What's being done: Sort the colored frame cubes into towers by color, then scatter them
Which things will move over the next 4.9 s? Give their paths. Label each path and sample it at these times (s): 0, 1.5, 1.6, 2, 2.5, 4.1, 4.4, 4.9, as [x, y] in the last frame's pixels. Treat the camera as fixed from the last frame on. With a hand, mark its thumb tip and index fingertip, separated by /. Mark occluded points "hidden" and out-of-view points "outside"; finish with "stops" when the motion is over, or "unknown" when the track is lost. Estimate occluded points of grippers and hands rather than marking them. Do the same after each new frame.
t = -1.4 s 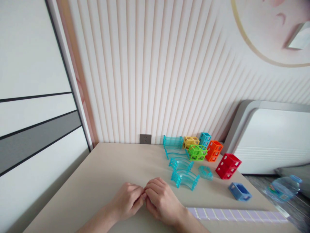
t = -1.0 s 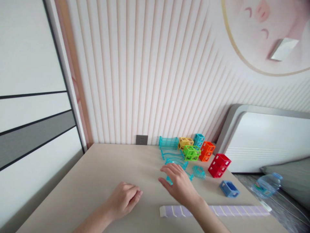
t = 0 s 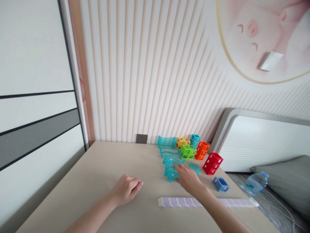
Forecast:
curved teal track piece: [172, 176] [124, 173] [124, 172] [124, 169] [122, 169] [119, 164] stops
curved teal track piece: [172, 173] [132, 151] [131, 152] [131, 153] [135, 154] stops
curved teal track piece: [173, 170] [132, 148] [131, 148] [133, 146] [115, 154] stops
curved teal track piece: [173, 162] [173, 162] [173, 162] [173, 162] [173, 162] [164, 166] [142, 167] [141, 166]
curved teal track piece: [173, 159] [173, 159] [173, 159] [173, 159] [173, 159] [163, 163] [142, 162] [138, 155]
left hand: [142, 182]/[136, 191] [126, 166]/[129, 161] [127, 168]/[130, 162] [125, 168]/[128, 166] [123, 170]/[127, 165] [119, 164]/[123, 162] stops
right hand: [179, 178]/[174, 169] [134, 154]/[137, 150] [134, 155]/[136, 150] [134, 152]/[136, 147] [117, 154]/[118, 149] [168, 169]/[164, 163] [146, 168]/[145, 161] unknown

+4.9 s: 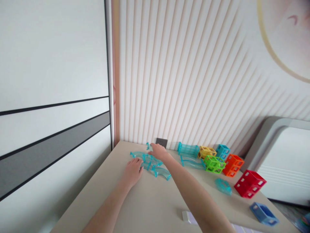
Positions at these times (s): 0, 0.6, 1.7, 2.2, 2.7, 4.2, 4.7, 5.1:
curved teal track piece: [159, 160] [155, 151] stops
wavy teal track piece: [192, 161] [195, 160] [150, 163] [126, 150] [130, 152] [132, 150] stops
wavy teal track piece: [192, 164] [197, 163] [155, 165] [171, 159] [171, 163] stops
straight teal track piece: [188, 147] [188, 147] [188, 147] [188, 147] [188, 147] [180, 153] [179, 156] [180, 156]
straight teal track piece: [188, 152] [188, 152] [188, 152] [188, 152] [188, 152] [181, 157] stops
left hand: [141, 167]/[143, 163] [141, 166]/[143, 163] [146, 165]/[146, 154] [123, 150]/[121, 150] [126, 156]/[122, 155] [129, 155]/[128, 154] stops

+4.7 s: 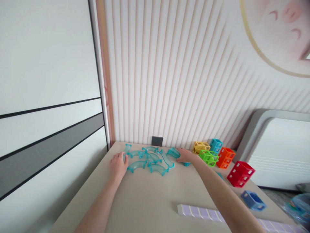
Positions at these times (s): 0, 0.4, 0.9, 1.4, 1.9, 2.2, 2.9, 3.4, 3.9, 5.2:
straight teal track piece: [175, 152] [176, 152] [165, 144] [153, 145] [139, 150] [136, 155] [143, 150] [142, 149] [137, 167] [150, 174]
straight teal track piece: [174, 155] [175, 155] [163, 148] [151, 148] [139, 154] [136, 156] [136, 154] [135, 153] [134, 151] [136, 150]
small teal square piece: [220, 175] [220, 175] [220, 175] [220, 175] [220, 175] [220, 175] [220, 175] [220, 175] [220, 175] [178, 158]
left hand: [125, 155]/[125, 154] [125, 156]/[125, 154] [125, 156]/[125, 155] [125, 156]/[125, 154] [133, 156]/[131, 146] [131, 157]/[134, 151] [129, 154]/[132, 149] [129, 153]/[130, 149] [125, 154]/[128, 149] [129, 157]/[132, 153]
right hand: [177, 156]/[177, 152] [177, 160]/[175, 150] [168, 154]/[165, 139] [154, 150]/[155, 146] [142, 156]/[141, 147] [139, 162]/[138, 152] [145, 156]/[145, 145] [147, 151]/[144, 142] [149, 168]/[149, 170] [177, 161]/[177, 152]

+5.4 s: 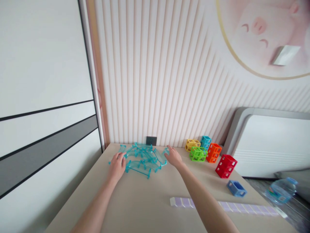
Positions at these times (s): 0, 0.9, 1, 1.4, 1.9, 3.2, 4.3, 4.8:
green frame cube: [195, 151] [194, 150] [194, 150] [180, 150] [151, 155] [152, 163] [153, 163] [147, 160]
green frame cube: [196, 156] hidden hidden hidden [151, 166] [152, 176] [155, 179] [152, 175]
green frame cube: [202, 152] [201, 149] [201, 150] [187, 148] [160, 154] [169, 163] [168, 161] [168, 155]
green frame cube: [203, 157] hidden hidden hidden [160, 166] [169, 176] [168, 176] [170, 168]
left hand: [124, 157]/[127, 153] [130, 160]/[136, 154] [137, 164]/[145, 158] [155, 168]/[158, 161] [152, 161]/[152, 154] [152, 162]/[152, 159] [153, 164]/[152, 156] [147, 160]/[148, 156]
right hand: [166, 153]/[167, 146] [192, 151]/[197, 146] [194, 153]/[198, 148] [184, 150]/[186, 147] [162, 174]/[163, 164] [173, 162]/[169, 160] [171, 163]/[170, 155] [169, 155]/[171, 151]

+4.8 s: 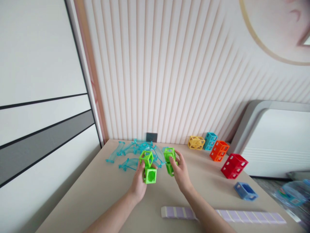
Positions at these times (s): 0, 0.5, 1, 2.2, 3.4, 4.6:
green frame cube: [146, 159] [132, 144] [119, 141] hidden [123, 172] [122, 180]
green frame cube: [151, 175] [132, 158] hidden [124, 146] stops
green frame cube: [170, 154] [162, 140] hidden [150, 169] stops
green frame cube: [170, 168] [163, 153] [157, 142] stops
red frame cube: [230, 172] [230, 172] [230, 172] [230, 172] [201, 161] [104, 170]
red frame cube: [234, 166] [234, 166] [234, 166] [234, 166] [209, 158] [156, 184]
red frame cube: [238, 160] [238, 160] [238, 160] [238, 160] [216, 155] [169, 178]
left hand: [145, 160]/[147, 154] [130, 143]/[129, 138] [117, 142]/[119, 136] [123, 149]/[121, 145] [127, 170]/[128, 159] [109, 169]/[107, 165]
right hand: [170, 154]/[172, 150] [162, 141]/[163, 138] [159, 140]/[160, 137] [149, 175]/[144, 165] [209, 154]/[214, 145] [161, 185]/[164, 167]

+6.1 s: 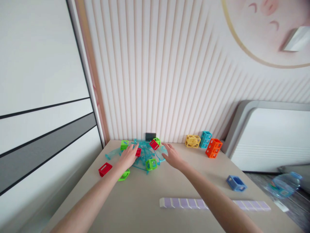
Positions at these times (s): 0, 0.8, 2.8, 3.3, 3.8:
blue frame cube: [236, 183] [209, 183] [140, 138] stops
orange frame cube: [212, 153] [212, 153] [212, 152] [166, 150] [152, 168]
orange frame cube: [216, 144] [216, 144] [216, 144] [172, 149] [172, 158]
left hand: [135, 155]/[138, 145] [144, 154]/[145, 146] [139, 139]/[138, 134] [159, 164]/[155, 147] [156, 170]/[155, 159]
right hand: [164, 153]/[161, 144] [203, 161]/[198, 159] [210, 148]/[211, 148] [173, 153]/[172, 146] [170, 160]/[172, 156]

